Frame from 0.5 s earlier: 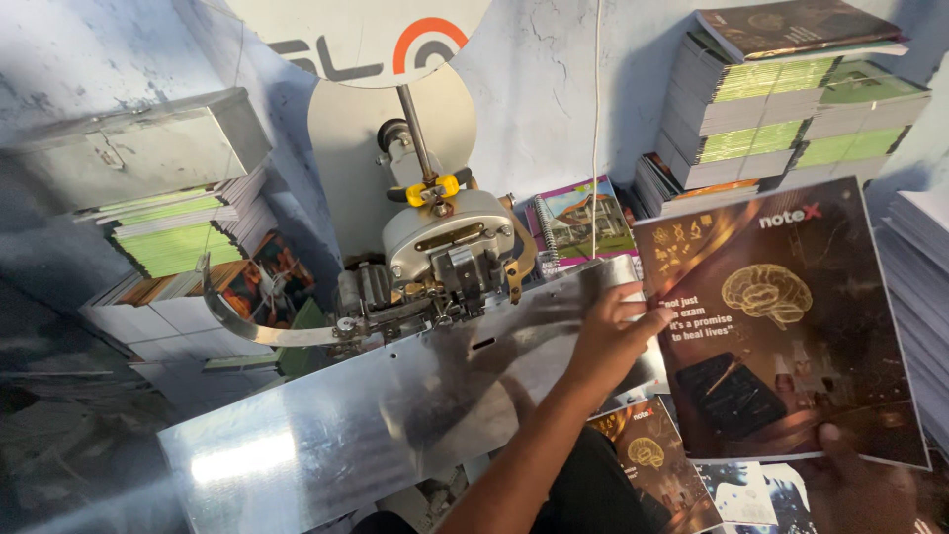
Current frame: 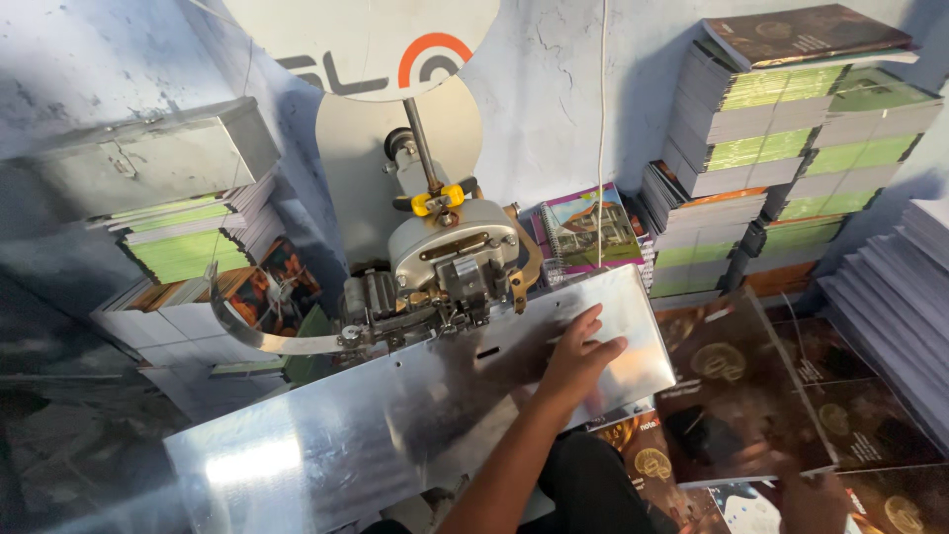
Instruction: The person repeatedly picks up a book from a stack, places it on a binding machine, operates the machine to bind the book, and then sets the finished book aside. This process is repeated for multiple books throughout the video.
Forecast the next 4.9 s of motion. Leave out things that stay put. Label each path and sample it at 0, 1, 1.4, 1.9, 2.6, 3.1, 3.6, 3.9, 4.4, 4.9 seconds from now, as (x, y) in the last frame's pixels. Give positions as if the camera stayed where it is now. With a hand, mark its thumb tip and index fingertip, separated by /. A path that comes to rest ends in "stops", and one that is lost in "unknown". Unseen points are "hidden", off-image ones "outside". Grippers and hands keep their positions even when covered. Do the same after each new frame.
brown noteX book with gold brain cover: (728, 389) (614, 430) (614, 430) (614, 430) (614, 430) (614, 430) (614, 430) (614, 430) (614, 430) hidden
left hand: (624, 343)/(600, 306) (618, 355)/(594, 315) (583, 365)/(557, 321) (513, 375)/(493, 337) (430, 394)/(415, 370) (379, 409)/(359, 386) (310, 442)/(289, 417) (208, 508)/(184, 488) outside outside
right hand: (773, 453)/(777, 444) (704, 399)/(747, 387) (615, 370)/(634, 323) (561, 381)/(563, 338) (472, 401)/(458, 368) (416, 408)/(397, 372) (361, 407)/(345, 360) stops

